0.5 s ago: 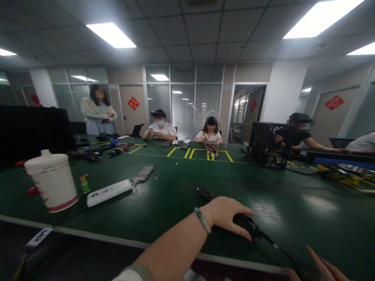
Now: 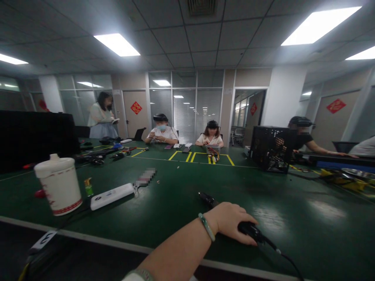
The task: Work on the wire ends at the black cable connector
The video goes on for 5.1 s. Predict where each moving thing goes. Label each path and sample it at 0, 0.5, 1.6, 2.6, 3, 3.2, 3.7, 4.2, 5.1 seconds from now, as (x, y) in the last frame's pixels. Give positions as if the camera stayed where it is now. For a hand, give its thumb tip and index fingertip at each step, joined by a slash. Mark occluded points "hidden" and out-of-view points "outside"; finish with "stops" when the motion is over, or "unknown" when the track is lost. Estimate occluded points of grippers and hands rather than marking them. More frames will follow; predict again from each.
black electric screwdriver with cable: (230, 216) (201, 198) (194, 194) stops
left hand: (255, 247)/(258, 224) (233, 212)/(232, 198) (221, 200)/(223, 194) (221, 200)/(222, 194) (223, 198)/(224, 195) (222, 198)/(223, 196) (221, 198)/(221, 195) (222, 200)/(222, 197) (222, 200)/(222, 199)

